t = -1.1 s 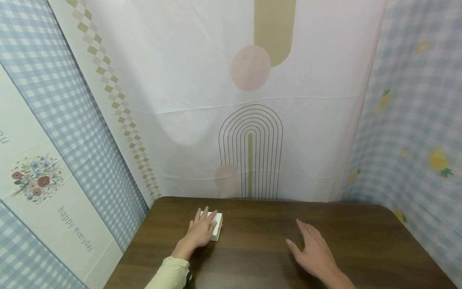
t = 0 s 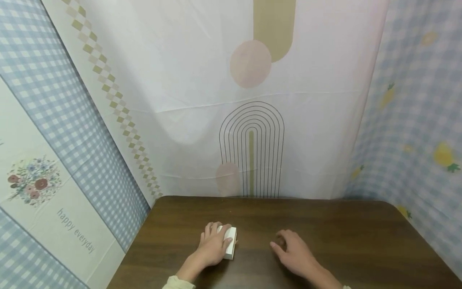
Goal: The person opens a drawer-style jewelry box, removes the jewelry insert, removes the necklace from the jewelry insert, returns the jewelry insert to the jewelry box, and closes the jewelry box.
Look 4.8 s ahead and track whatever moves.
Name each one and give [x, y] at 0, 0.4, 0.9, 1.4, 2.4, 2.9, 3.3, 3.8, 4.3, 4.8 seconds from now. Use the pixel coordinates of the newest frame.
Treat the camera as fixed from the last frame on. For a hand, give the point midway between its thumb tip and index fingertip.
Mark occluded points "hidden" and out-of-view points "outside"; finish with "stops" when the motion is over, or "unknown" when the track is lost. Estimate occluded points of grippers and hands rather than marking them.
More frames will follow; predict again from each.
right hand: [273, 239] [244, 249] [238, 246] [239, 247] [245, 249] [255, 249] [256, 249] [256, 241] [249, 238] [247, 241]

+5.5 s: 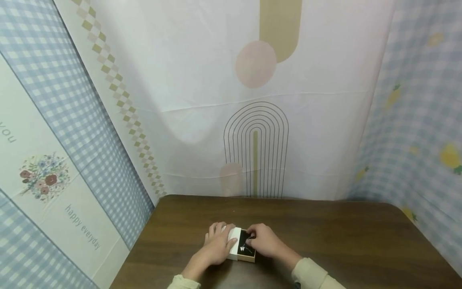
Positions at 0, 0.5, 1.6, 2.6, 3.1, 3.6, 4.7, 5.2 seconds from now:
black square jewelry insert: [246, 243] [247, 243] [254, 233] [272, 199] [283, 191] [283, 194] [282, 214] [282, 222]
silver pendant necklace: [243, 247] [244, 247] [255, 236] [272, 202] [283, 194] [284, 196] [282, 218] [282, 226]
left hand: [237, 232] [237, 231] [237, 232] [237, 232] [237, 232] [237, 232] [263, 216] [274, 222]
right hand: [248, 238] [248, 236] [260, 226] [281, 193] [293, 185] [294, 188] [289, 206] [289, 213]

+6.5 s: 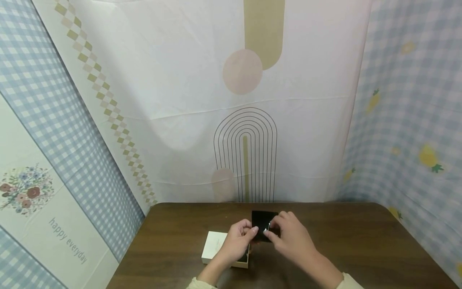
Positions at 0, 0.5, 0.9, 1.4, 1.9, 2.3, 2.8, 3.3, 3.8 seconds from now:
black square jewelry insert: [264, 226] [264, 226] [264, 226] [260, 225] [256, 225] [251, 226] [239, 222] [236, 223] [233, 224]
silver pendant necklace: [267, 229] [268, 228] [269, 229] [275, 219] [280, 216] [287, 213] [305, 205] [317, 193] [332, 175]
left hand: [259, 230] [259, 231] [259, 231] [254, 230] [249, 232] [245, 232] [233, 230] [231, 230] [228, 230]
right hand: [269, 232] [270, 233] [271, 232] [280, 220] [289, 214] [297, 211] [309, 205] [322, 192] [337, 173]

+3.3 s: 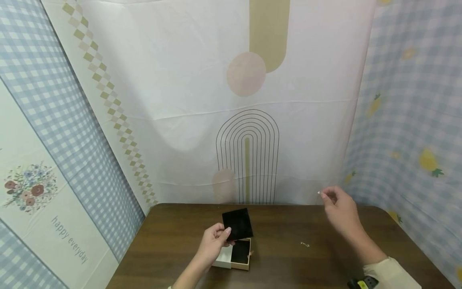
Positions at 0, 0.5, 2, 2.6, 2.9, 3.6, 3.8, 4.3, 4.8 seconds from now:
black square jewelry insert: [238, 224] [234, 225] [233, 225] [232, 225] stops
silver pendant necklace: [318, 195] [334, 177] [339, 194] [335, 209] [333, 216] [327, 234] stops
left hand: [232, 231] [230, 231] [228, 231] [227, 232] stops
right hand: [323, 194] [339, 175] [342, 194] [340, 208] [338, 215] [332, 234] stops

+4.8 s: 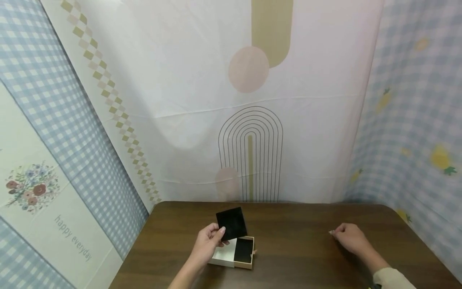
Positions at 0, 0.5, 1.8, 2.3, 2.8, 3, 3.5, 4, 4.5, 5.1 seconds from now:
black square jewelry insert: [232, 223] [236, 222] [258, 230] [265, 230] [272, 231] [273, 232] [272, 234] [260, 240] [251, 246] [247, 247]
left hand: [227, 230] [231, 228] [253, 234] [239, 235] [228, 238] [233, 247] [236, 249] [239, 249] stops
right hand: [335, 232] [308, 223] [268, 222] [275, 222] [282, 224] [282, 224] [281, 228] [268, 234] [260, 238] [251, 242]

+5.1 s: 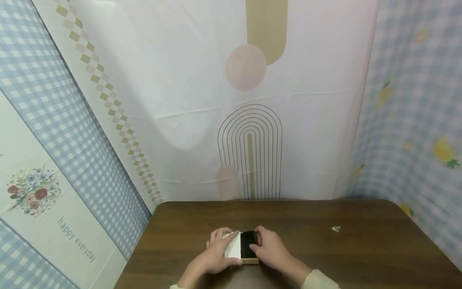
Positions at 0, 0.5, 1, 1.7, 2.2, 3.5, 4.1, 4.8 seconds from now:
right hand: [253, 239] [252, 242] [250, 243] [250, 244] [259, 237] [252, 250] [245, 252] [244, 253]

